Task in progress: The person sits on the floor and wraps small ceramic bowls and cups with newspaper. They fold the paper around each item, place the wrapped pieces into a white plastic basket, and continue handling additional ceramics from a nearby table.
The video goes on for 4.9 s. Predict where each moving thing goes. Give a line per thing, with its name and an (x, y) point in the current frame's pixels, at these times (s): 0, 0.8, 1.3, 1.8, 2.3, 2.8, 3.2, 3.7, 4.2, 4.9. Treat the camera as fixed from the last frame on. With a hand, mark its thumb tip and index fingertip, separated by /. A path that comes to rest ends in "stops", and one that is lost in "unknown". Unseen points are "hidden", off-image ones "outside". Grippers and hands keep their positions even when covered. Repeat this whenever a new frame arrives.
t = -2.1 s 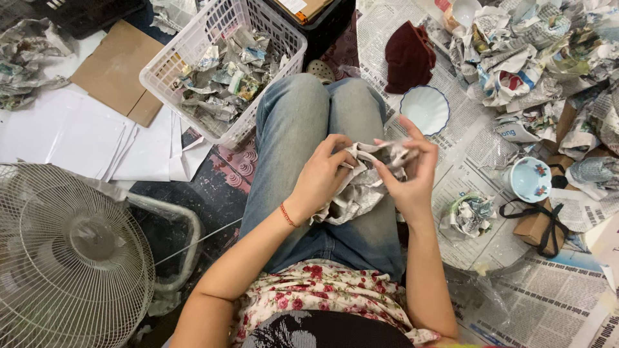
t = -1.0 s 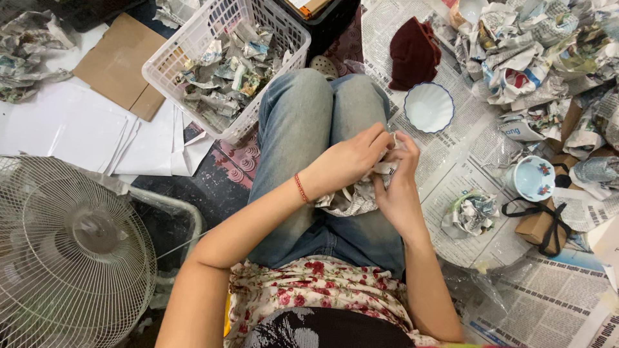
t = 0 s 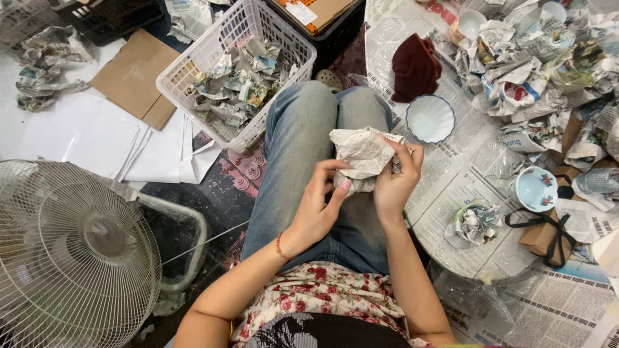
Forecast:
newspaper-wrapped bowl: (364, 159) (364, 157) (367, 161) (364, 159) (369, 163) (374, 168) (374, 179) (372, 182) (419, 206) (467, 188)
green cup stuffed with newspaper: (476, 222) (476, 222) (476, 222) (476, 222) (476, 222) (476, 222) (476, 222) (476, 222) (476, 222) (476, 183)
left hand: (347, 186)/(341, 165) (357, 169)/(360, 159) (339, 183)/(356, 165) (347, 188)/(363, 176) (356, 156)/(371, 127) (363, 153)/(367, 146) (368, 168)/(372, 159) (361, 168)/(387, 147) (396, 187)/(443, 180) (470, 180)/(497, 158)
right hand: (383, 157)/(383, 137) (362, 168)/(382, 137) (367, 171)/(401, 157) (380, 174)/(380, 168) (374, 176)/(382, 177) (406, 168)/(405, 161) (389, 161)/(390, 149) (384, 172)/(384, 167) (447, 226)/(496, 214) (467, 186)/(512, 172)

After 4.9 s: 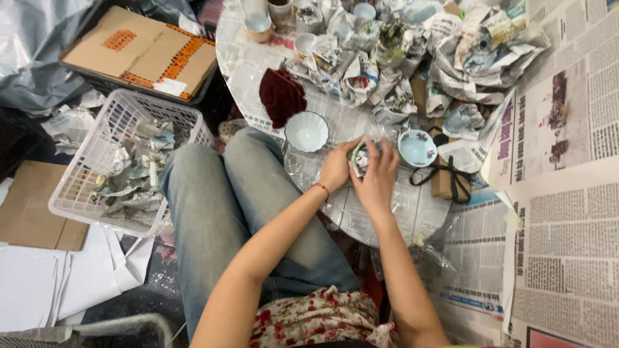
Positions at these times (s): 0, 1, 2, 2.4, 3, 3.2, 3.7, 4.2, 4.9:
newspaper-wrapped bowl: (356, 166) (356, 127) hidden hidden hidden hidden hidden hidden hidden
green cup stuffed with newspaper: (365, 159) (365, 119) hidden hidden hidden hidden hidden hidden (368, 115)
newspaper sheet with blue lettering: hidden hidden hidden hidden hidden hidden (112, 131) (117, 107) (111, 88)
left hand: (355, 159)/(363, 132) (351, 131)/(354, 102) (141, 132)/(136, 128) (164, 153)/(160, 150) (135, 171)/(98, 167) (119, 176)/(110, 171) (121, 144)/(117, 138) (118, 146)/(72, 139) (104, 113)/(100, 104)
right hand: (350, 165)/(369, 139) (349, 140)/(359, 100) (164, 90)/(150, 75) (140, 115)/(135, 109) (139, 128)/(145, 129) (137, 128)/(143, 128) (99, 134)/(100, 118) (102, 111)/(105, 98) (121, 89)/(126, 98)

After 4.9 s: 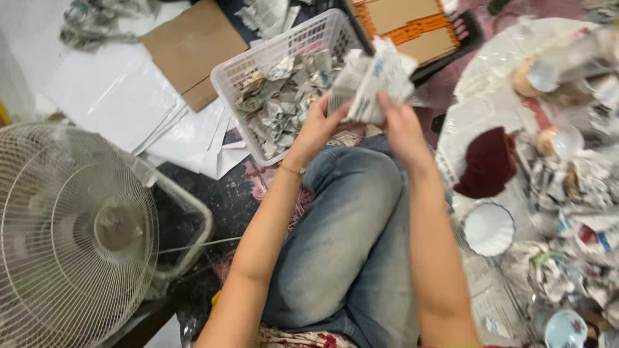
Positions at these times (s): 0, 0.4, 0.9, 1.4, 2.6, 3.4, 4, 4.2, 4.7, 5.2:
newspaper sheet with blue lettering: (372, 82) (487, 214) (498, 295) (481, 284) (456, 316) (472, 259) (477, 252) (466, 238) (514, 167) (481, 201)
left hand: (347, 105)/(345, 84) (437, 202)/(439, 188) (437, 260)/(432, 239) (418, 267)/(401, 198) (427, 291)/(439, 280) (421, 269)/(443, 247) (431, 297)/(439, 230) (431, 283)/(435, 216) (469, 201)/(500, 134) (444, 236)/(481, 177)
right hand: (382, 93)/(370, 96) (509, 249)/(489, 232) outside (521, 344)/outside (492, 313)/(490, 300) (472, 303)/(490, 300) (438, 304)/(483, 286) (438, 296)/(478, 276) (568, 165)/(585, 158) (561, 166)/(567, 168)

